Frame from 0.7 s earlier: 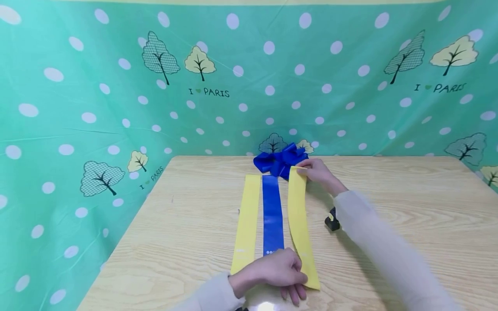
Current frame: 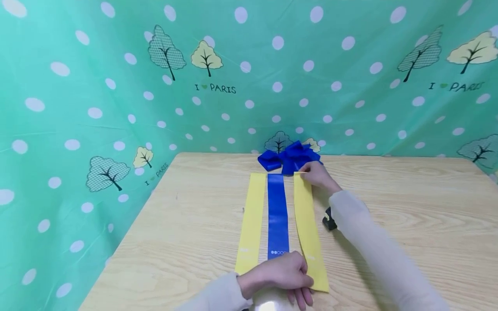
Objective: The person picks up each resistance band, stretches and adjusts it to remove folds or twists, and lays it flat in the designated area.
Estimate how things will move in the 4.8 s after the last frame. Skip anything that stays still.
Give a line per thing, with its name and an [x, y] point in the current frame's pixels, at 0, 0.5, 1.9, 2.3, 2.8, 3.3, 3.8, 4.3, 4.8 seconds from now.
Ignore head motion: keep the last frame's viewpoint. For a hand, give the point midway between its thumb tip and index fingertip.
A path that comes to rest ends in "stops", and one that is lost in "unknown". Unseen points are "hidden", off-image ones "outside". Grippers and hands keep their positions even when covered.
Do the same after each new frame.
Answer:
left hand: [309, 292] [308, 294] [302, 291] [294, 283] [297, 288] [295, 290] [295, 289] [291, 274] [281, 211]
right hand: [298, 175] [297, 177] [298, 176] [296, 176] [293, 176] [280, 177] [288, 171] [303, 165] [306, 168]

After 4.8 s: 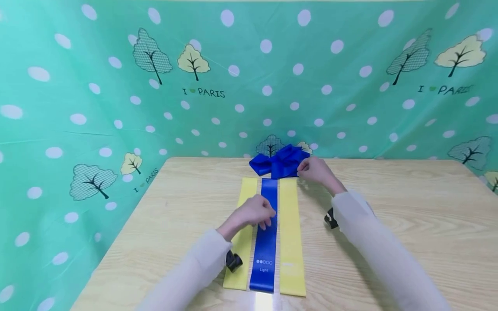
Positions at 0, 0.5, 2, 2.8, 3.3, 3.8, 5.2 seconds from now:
blue resistance band: hidden [290, 168] [307, 150] [310, 160] [326, 165] [324, 164] [331, 185]
left hand: [271, 217] [268, 176] [295, 156] [312, 151] [326, 164] [320, 178] [325, 216]
right hand: [298, 173] [299, 178] [317, 133] [315, 163] [321, 157] [325, 150] [333, 141]

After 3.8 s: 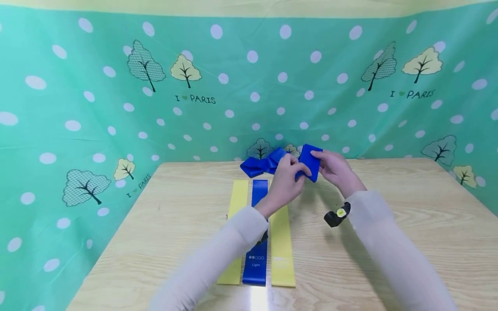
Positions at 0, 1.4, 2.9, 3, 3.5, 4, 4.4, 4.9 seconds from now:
blue resistance band: [309, 162] [316, 182] [303, 176] [303, 178] [301, 178] [305, 184] [302, 194] [298, 216]
left hand: [306, 175] [311, 209] [273, 172] [271, 170] [260, 158] [265, 144] [273, 145] [287, 161]
right hand: [310, 150] [317, 142] [333, 178] [333, 180] [336, 197] [336, 220] [324, 242] [310, 266]

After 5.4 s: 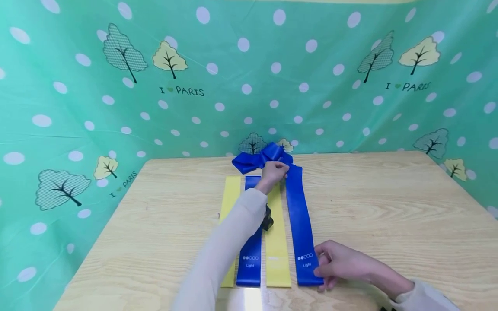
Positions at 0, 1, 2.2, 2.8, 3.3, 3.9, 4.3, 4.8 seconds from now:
blue resistance band: [300, 222] [300, 226] [299, 225] [301, 222] [303, 218] [300, 227] [295, 234] [292, 244]
left hand: [286, 170] [283, 176] [285, 184] [287, 189] [301, 234] [305, 284] [299, 287] [295, 225]
right hand: [312, 274] [319, 269] [294, 171] [288, 155] [287, 158] [291, 161] [291, 160] [287, 155]

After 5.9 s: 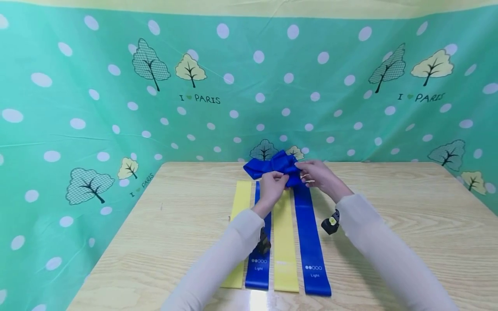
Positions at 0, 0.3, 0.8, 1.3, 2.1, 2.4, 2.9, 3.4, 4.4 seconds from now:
blue resistance band: [292, 175] [293, 179] [298, 187] [306, 187] [320, 208] [322, 207] [314, 198] [300, 203] [295, 200]
left hand: [287, 177] [286, 175] [294, 188] [304, 209] [313, 252] [305, 255] [271, 229] [241, 210] [237, 205]
right hand: [295, 166] [299, 178] [294, 171] [300, 160] [319, 157] [328, 155] [346, 165] [350, 187] [350, 195]

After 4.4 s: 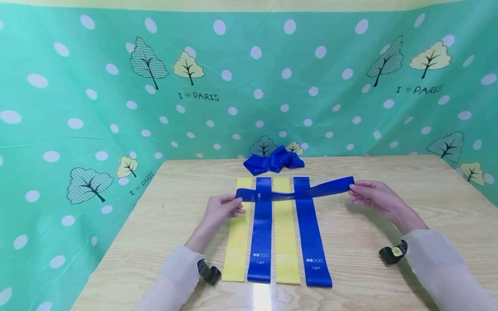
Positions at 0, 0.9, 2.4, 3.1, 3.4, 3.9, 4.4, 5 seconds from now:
blue resistance band: [296, 194] [314, 205] [333, 228] stops
left hand: [238, 201] [273, 240] [351, 299] [346, 304] [348, 301] [330, 271] [296, 225] [283, 199]
right hand: [350, 189] [350, 172] [323, 178] [324, 179] [324, 176] [314, 168] [297, 168] [291, 150]

